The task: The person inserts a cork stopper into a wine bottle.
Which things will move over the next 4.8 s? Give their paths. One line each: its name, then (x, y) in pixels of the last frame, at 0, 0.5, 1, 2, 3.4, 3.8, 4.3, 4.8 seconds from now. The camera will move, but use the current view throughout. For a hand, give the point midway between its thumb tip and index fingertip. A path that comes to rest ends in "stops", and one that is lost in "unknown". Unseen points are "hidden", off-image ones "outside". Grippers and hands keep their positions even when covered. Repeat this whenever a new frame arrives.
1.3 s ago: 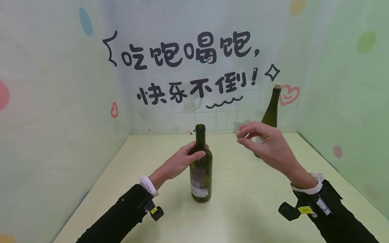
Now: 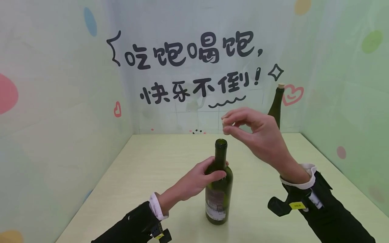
cork stopper: (224, 124) (222, 131) (222, 133) (221, 135) (219, 138) stops
right hand: (222, 128) (218, 131) (218, 133) (217, 135) (216, 140) stops

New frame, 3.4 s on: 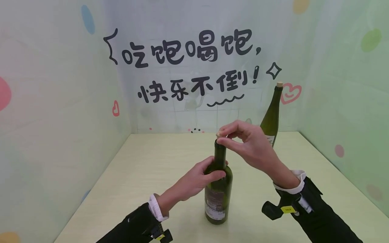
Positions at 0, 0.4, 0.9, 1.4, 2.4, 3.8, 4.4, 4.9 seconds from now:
left hand: (222, 166) (221, 166) (222, 165) (222, 165) (221, 160) (184, 153) (161, 151) (149, 154)
right hand: (216, 138) (216, 138) (216, 139) (216, 139) (218, 133) (210, 157) (206, 167) (208, 169)

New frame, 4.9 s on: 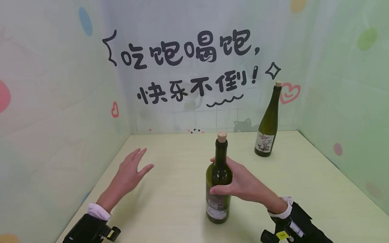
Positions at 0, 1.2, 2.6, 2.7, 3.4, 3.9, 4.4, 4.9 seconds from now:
dark green wine bottle with dark label: (219, 186) (249, 171) (284, 151) (287, 150) (302, 143) (305, 141) stops
cork stopper: (222, 137) (257, 125) (297, 109) (300, 108) (316, 103) (321, 101) stops
left hand: (149, 156) (134, 156) (133, 157) stops
right hand: (208, 171) (238, 158) (277, 138) (279, 137) (294, 132) (300, 128) stops

